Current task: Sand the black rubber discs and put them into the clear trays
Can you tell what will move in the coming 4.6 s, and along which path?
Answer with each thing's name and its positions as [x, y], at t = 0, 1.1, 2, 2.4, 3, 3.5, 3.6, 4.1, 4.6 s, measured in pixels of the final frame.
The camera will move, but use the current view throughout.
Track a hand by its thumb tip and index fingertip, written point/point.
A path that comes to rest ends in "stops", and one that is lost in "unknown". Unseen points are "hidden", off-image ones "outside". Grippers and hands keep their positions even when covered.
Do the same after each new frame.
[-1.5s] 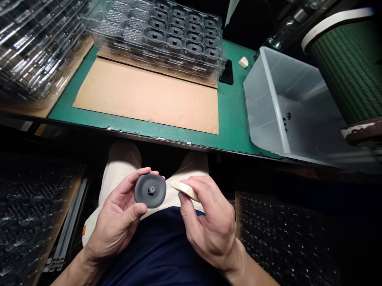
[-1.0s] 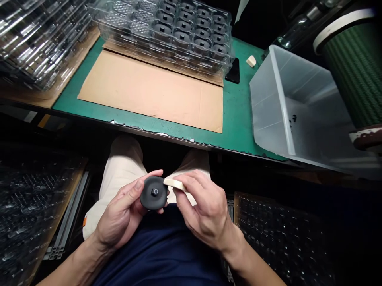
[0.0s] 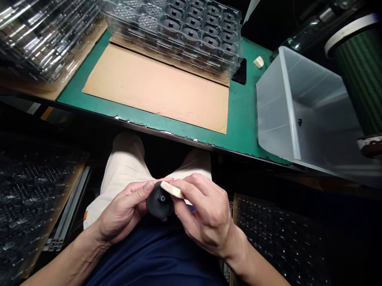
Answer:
black rubber disc: [160, 201] [157, 183] [153, 194] [146, 175] [149, 191] [148, 191] [148, 202] [148, 180] [148, 187]
cream sanding sponge wedge: [173, 191] [174, 182] [165, 187] [159, 190] [161, 183] [162, 184] [155, 192] [165, 188] [169, 170]
left hand: [156, 182]/[171, 183] [150, 177]/[160, 167] [147, 181]/[160, 176] [139, 180]/[140, 161] [142, 184]/[152, 173] [139, 188]/[148, 170] [141, 186]/[155, 178] [143, 186]/[145, 166] [139, 192]/[143, 166]
right hand: [179, 199]/[169, 188] [174, 192]/[170, 191] [170, 192]/[164, 190] [162, 188]/[166, 199] [162, 193]/[159, 191] [166, 188]/[164, 190] [163, 195]/[157, 190] [165, 190]/[168, 196] [172, 175]/[167, 168]

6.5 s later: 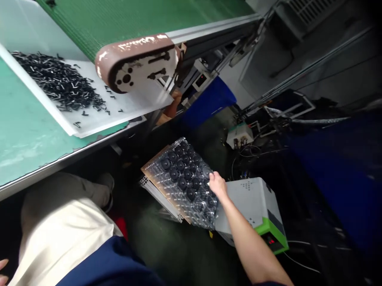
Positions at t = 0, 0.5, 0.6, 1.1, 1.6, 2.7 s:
right hand: [204, 176]/[207, 176] [201, 175]/[204, 172] [201, 173]/[204, 172] [144, 185]/[142, 172] unknown

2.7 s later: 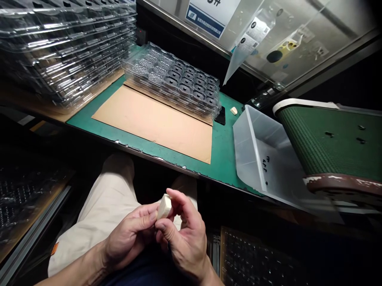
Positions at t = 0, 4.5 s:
cream sanding sponge wedge: [164, 207] [227, 140]
left hand: [160, 211]/[171, 219] [202, 162]/[205, 153]
right hand: [160, 219]/[168, 192] [217, 210]/[214, 209]

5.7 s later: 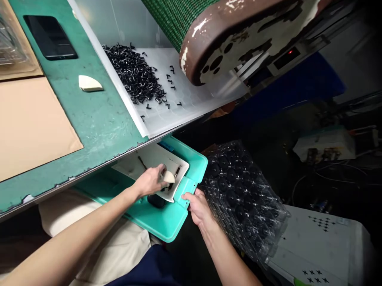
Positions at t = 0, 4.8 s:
cream sanding sponge wedge: [168, 176] outside
left hand: [170, 185]/[168, 177] outside
right hand: [181, 190]/[184, 191] [131, 167]/[136, 168]

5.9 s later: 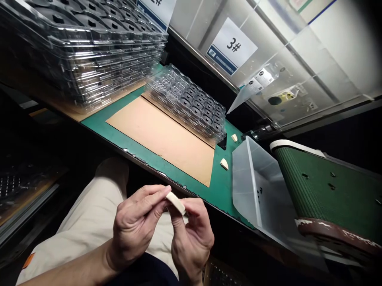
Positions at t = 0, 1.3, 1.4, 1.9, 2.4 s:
cream sanding sponge wedge: [176, 203] [225, 167] [228, 167] stops
left hand: [163, 203]/[172, 190] outside outside outside outside
right hand: [174, 211]/[179, 208] [233, 161]/[232, 163] [232, 163]/[232, 164] [232, 166]/[229, 169] [232, 166]/[229, 169]

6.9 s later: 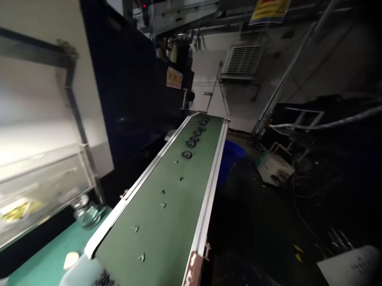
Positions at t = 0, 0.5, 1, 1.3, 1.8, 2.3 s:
pair of black rubber discs: [189, 149] [189, 149] [190, 146] [188, 151] outside hidden
pair of black rubber discs: [196, 136] [196, 136] [195, 137] [194, 138] [171, 156] hidden

